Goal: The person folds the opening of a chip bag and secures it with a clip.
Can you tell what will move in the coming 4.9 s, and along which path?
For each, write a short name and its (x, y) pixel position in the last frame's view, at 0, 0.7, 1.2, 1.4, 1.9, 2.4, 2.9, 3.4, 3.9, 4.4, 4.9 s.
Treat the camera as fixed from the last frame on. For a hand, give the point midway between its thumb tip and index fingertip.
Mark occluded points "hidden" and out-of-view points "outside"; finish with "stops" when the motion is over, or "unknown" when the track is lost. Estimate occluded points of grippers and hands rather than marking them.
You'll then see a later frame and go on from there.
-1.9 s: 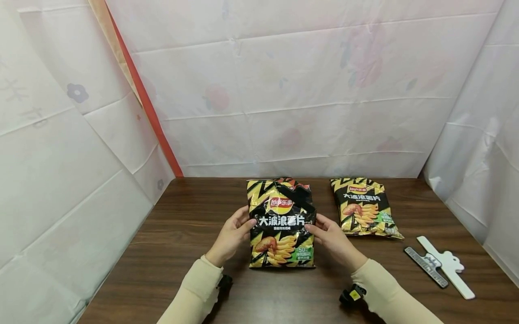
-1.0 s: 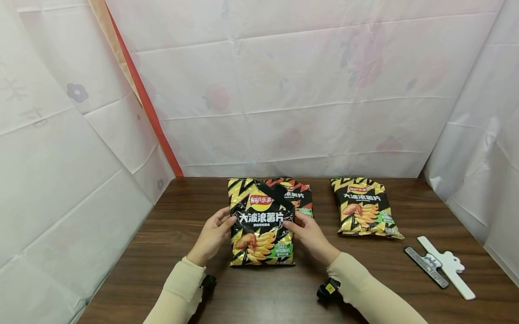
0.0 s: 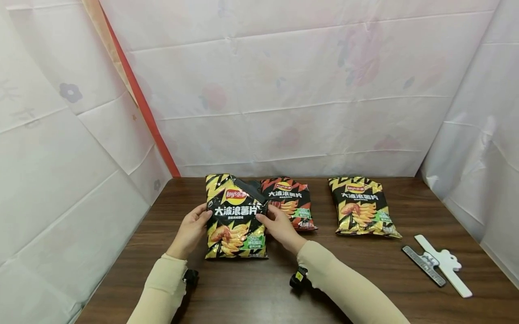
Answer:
yellow and black chip bag with black clip: (236, 217) (225, 212) (220, 206) (219, 204) (220, 201) (221, 202) (220, 203) stops
left hand: (205, 207) (197, 202) (191, 197) (190, 195) (192, 191) (195, 190) (194, 194) (194, 197) (194, 196) (196, 194) (206, 186)
right hand: (249, 213) (241, 205) (238, 201) (236, 199) (236, 196) (238, 198) (235, 200) (234, 201) (234, 201) (240, 196) (266, 188)

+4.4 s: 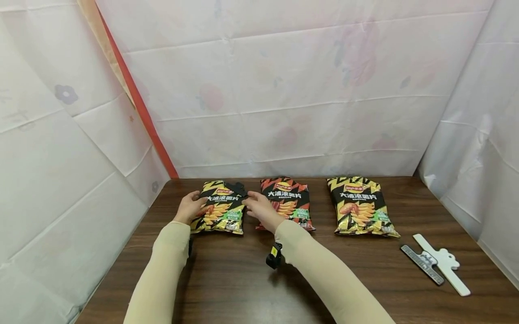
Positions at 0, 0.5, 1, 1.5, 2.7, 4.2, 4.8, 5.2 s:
left hand: (194, 195) (205, 187) (230, 189) (249, 195) (257, 199) (258, 202) stops
right hand: (238, 196) (265, 188) (294, 185) (303, 192) (304, 198) (303, 198) (304, 200) (305, 203)

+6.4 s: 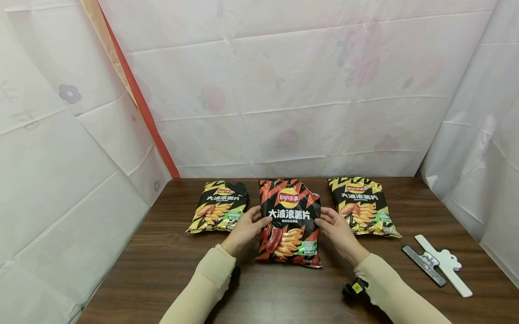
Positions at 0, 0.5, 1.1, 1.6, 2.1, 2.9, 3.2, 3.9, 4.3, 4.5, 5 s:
left hand: (261, 212) (262, 216) (265, 219) (264, 219) (263, 219) (260, 218) (250, 199) (261, 173) (280, 173) (289, 179) (291, 190)
right hand: (309, 214) (311, 218) (313, 216) (316, 202) (312, 204) stops

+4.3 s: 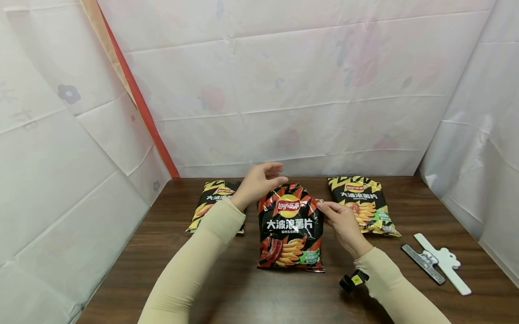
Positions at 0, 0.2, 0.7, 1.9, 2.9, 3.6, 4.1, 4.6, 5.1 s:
left hand: (280, 173) (288, 180) (290, 190) (286, 188) (286, 189) (292, 186) (287, 190) (291, 193) (290, 194)

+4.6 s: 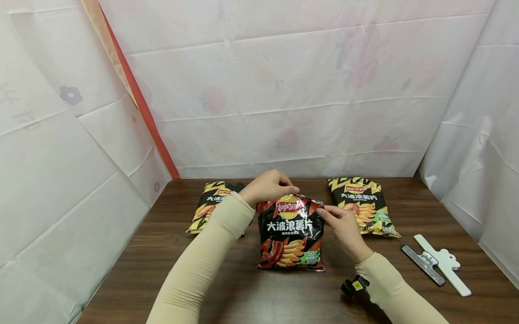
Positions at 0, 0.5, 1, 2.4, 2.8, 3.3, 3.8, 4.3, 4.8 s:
right hand: (310, 209) (310, 209) (313, 201) (305, 212) (305, 212) (305, 212) (306, 212) (312, 210) (333, 201)

